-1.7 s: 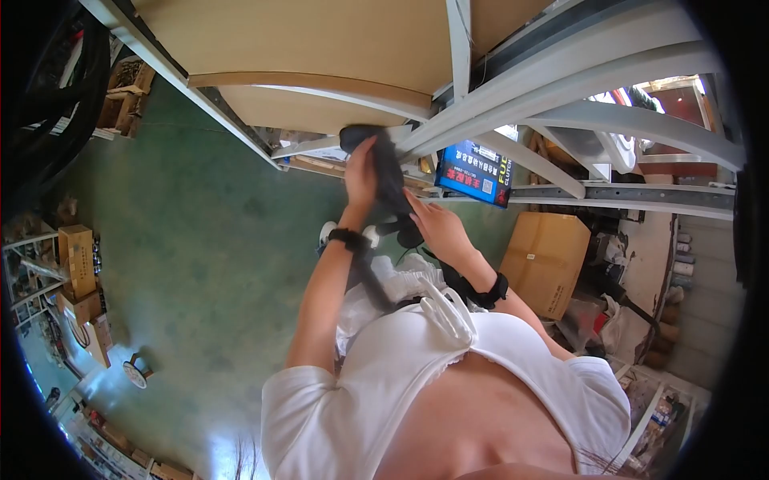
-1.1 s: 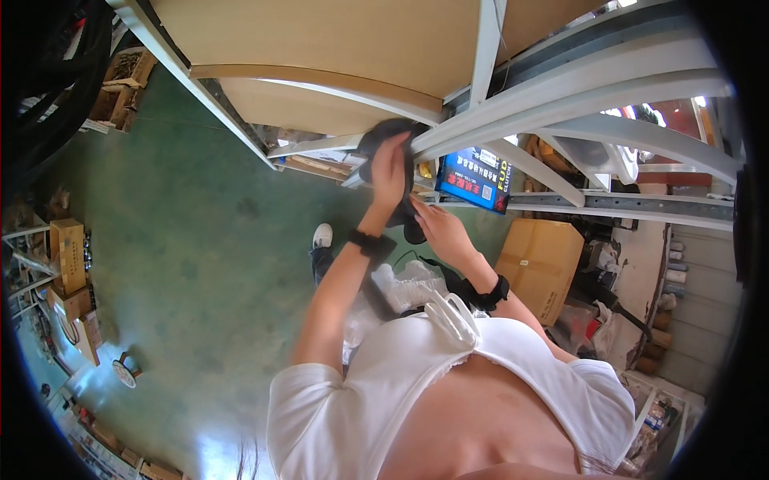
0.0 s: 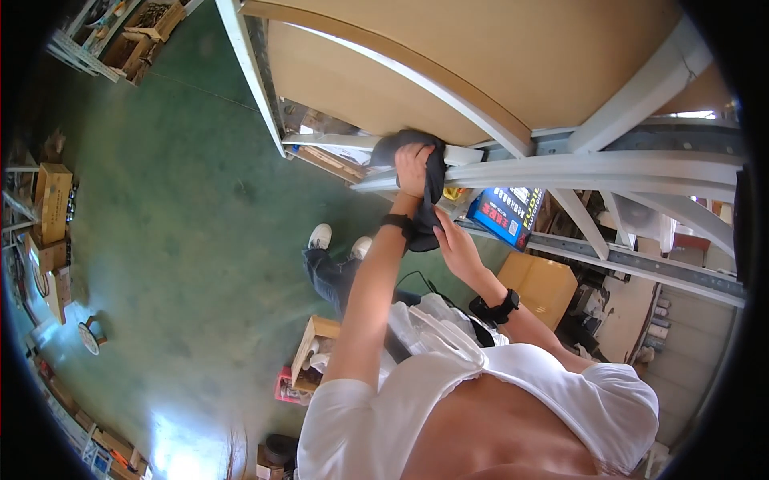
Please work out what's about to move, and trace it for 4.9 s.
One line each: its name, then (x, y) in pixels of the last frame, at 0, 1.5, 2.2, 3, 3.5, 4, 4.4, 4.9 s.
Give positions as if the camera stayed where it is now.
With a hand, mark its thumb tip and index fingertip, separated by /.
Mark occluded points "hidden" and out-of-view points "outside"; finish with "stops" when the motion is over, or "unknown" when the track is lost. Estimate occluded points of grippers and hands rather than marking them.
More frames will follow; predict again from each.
dark gray cloth: (433, 182) (316, 160) (375, 166) (349, 160) (348, 172) (317, 164) (353, 171) (415, 182)
left hand: (433, 160)/(433, 146) (313, 153)/(304, 140) (365, 151)/(366, 138) (350, 146)/(342, 133) (340, 163)/(329, 151) (305, 149)/(301, 138) (341, 151)/(338, 138) (398, 151)/(392, 133)
right hand: (436, 232)/(434, 208) (331, 193)/(324, 174) (392, 214)/(389, 194) (361, 196)/(357, 183) (363, 208)/(363, 197) (326, 179)/(323, 165) (364, 197)/(365, 181) (430, 215)/(428, 196)

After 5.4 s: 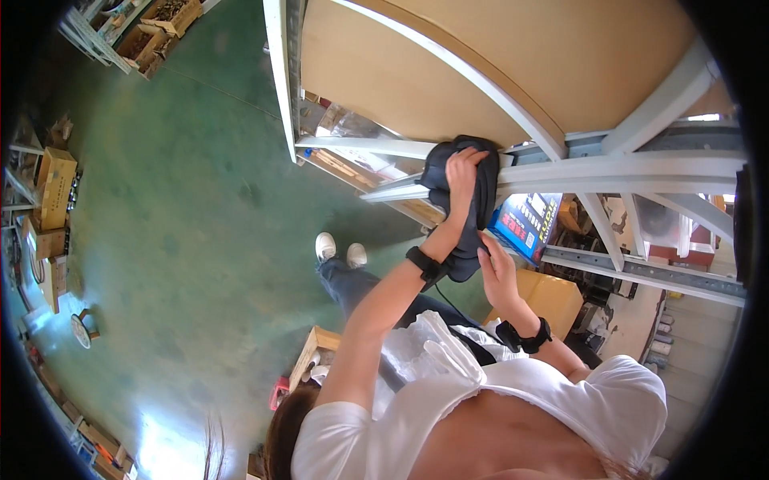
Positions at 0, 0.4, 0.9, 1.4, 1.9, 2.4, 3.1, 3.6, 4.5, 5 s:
dark gray cloth: (481, 198) (430, 207) (379, 218) (343, 172) (415, 199) (431, 216) (437, 217) (497, 202) (495, 256) (447, 179)
left hand: (480, 171)/(483, 152) (435, 265)/(441, 244) (411, 218)/(383, 189) (377, 184)/(350, 166) (434, 238)/(418, 205) (445, 270)/(429, 226) (391, 182)/(412, 176) (455, 186)/(449, 181) (473, 236)/(465, 218) (389, 196)/(390, 184)
right hand: (480, 252)/(476, 236) (448, 284)/(441, 262) (424, 256)/(416, 237) (359, 222)/(351, 207) (418, 257)/(414, 240) (437, 296)/(430, 282) (502, 228)/(509, 222) (545, 204)/(558, 193) (537, 213)/(561, 198) (488, 171)/(501, 146)

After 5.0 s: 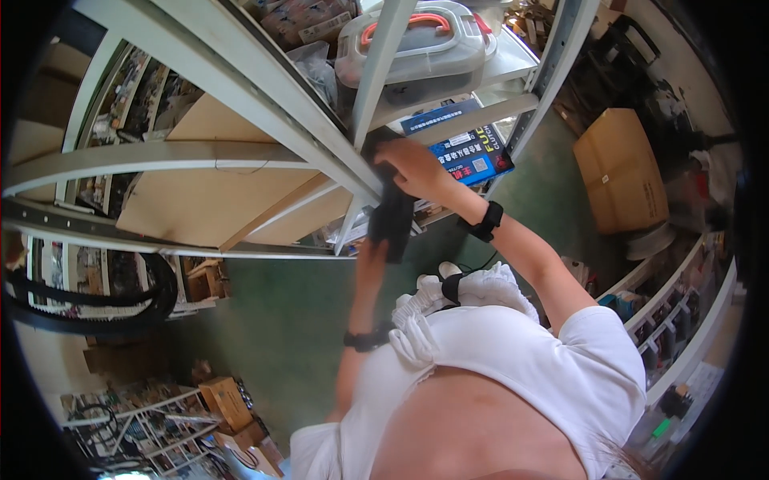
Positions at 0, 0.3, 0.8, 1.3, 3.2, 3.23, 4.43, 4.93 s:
dark gray cloth: (392, 204) (409, 214) (372, 213) (361, 216) (243, 342) (242, 342) (190, 369) (166, 356)
left hand: (382, 243)/(379, 235) (404, 240)/(398, 229) (380, 257)/(372, 248) (367, 267)/(364, 275) (244, 357)/(242, 359) (242, 356)/(240, 358) (192, 386)/(196, 390) (172, 369)/(175, 371)
right hand: (399, 175)/(380, 160) (402, 184)/(376, 180) (376, 190)/(350, 169) (367, 188)/(343, 163) (256, 320)/(250, 318) (254, 319)/(249, 317) (183, 351)/(182, 352) (158, 339)/(155, 338)

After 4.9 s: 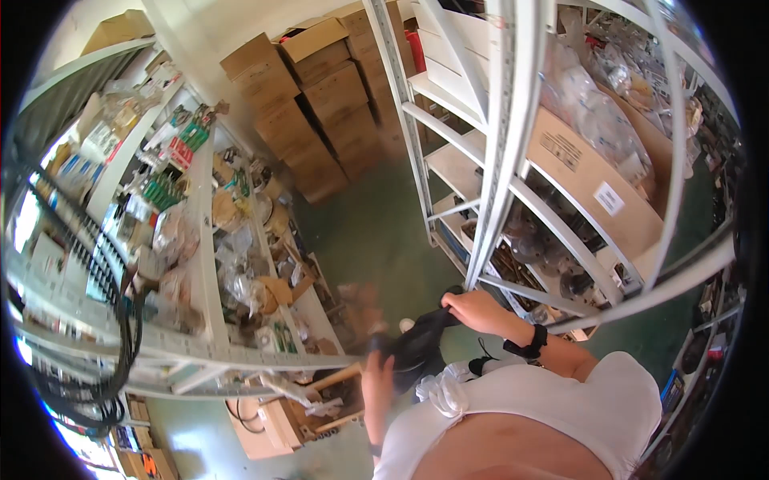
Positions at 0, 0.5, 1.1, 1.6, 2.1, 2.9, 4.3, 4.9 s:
dark gray cloth: (416, 343) (366, 230) (326, 166) (381, 129) (405, 91) (480, 68) (592, 39) (621, 60)
left hand: (390, 361)/(380, 355) (338, 246)/(332, 238) (309, 178)/(308, 172) (365, 118)/(369, 115) (394, 89)/(399, 83) (462, 57)/(463, 58) (584, 39)/(587, 31) (624, 53)/(627, 53)
right hand: (451, 314)/(450, 307) (407, 226)/(408, 220) (343, 159)/(344, 158) (411, 134)/(414, 131) (421, 99)/(423, 95) (495, 75)/(499, 73) (593, 50)/(602, 43) (616, 67)/(625, 61)

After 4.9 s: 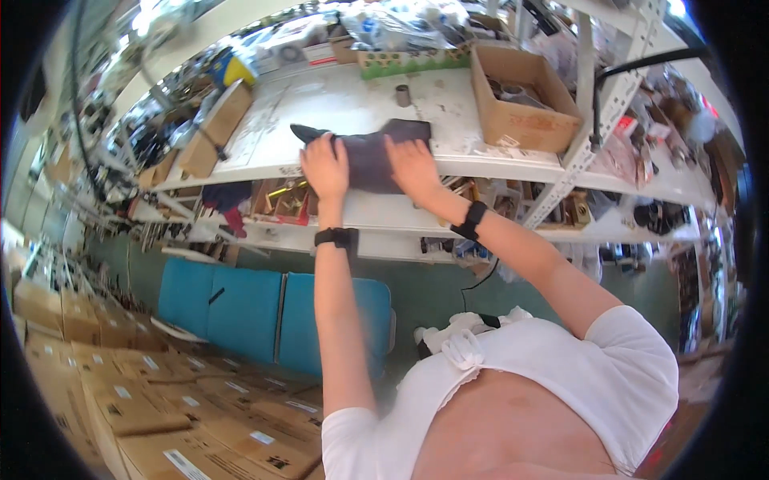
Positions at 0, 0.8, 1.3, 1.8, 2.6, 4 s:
dark gray cloth: (369, 158) (350, 161) (330, 155) (323, 141) (383, 217) (385, 201)
left hand: (334, 145)/(325, 137) (311, 148)/(311, 147) (291, 142)/(287, 136) (281, 136)/(278, 120) (362, 209)/(362, 197) (374, 207)/(375, 192)
right hand: (392, 176)/(387, 138) (373, 169)/(370, 148) (352, 156)/(353, 141) (354, 144)/(359, 137) (404, 227)/(406, 208) (394, 193)/(400, 185)

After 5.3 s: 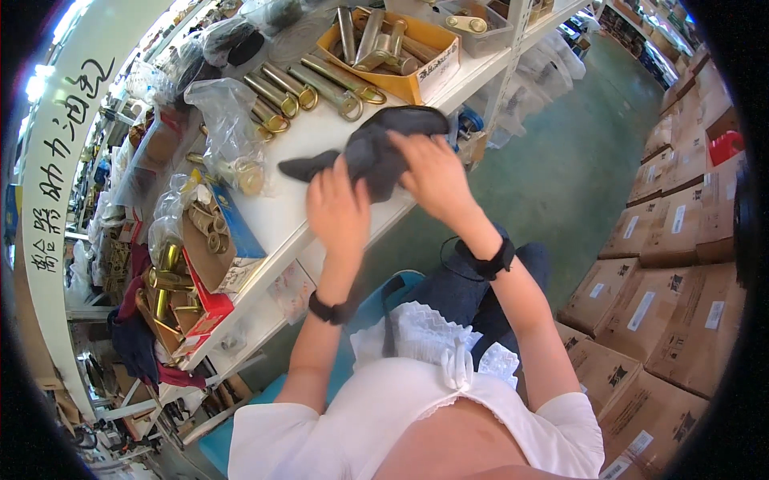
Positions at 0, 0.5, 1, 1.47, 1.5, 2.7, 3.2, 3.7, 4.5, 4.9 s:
dark gray cloth: (373, 154) (349, 178) (327, 156) (333, 180) (335, 180) (344, 159) (355, 164) (333, 122) (334, 151) (291, 197)
left hand: (358, 184)/(339, 160) (338, 214)/(318, 187) (321, 185)/(302, 155) (328, 216)/(302, 196) (329, 212)/(304, 192) (345, 205)/(326, 177) (351, 199)/(332, 176) (354, 162)/(321, 142) (339, 198)/(313, 182) (294, 231)/(260, 218)
right hand: (406, 174)/(394, 138) (371, 213)/(364, 178) (340, 172)/(342, 144) (354, 225)/(345, 190) (355, 221)/(346, 186) (365, 189)/(353, 157) (380, 190)/(365, 162) (353, 126)/(338, 103) (347, 172)/(337, 154) (312, 221)/(302, 201)

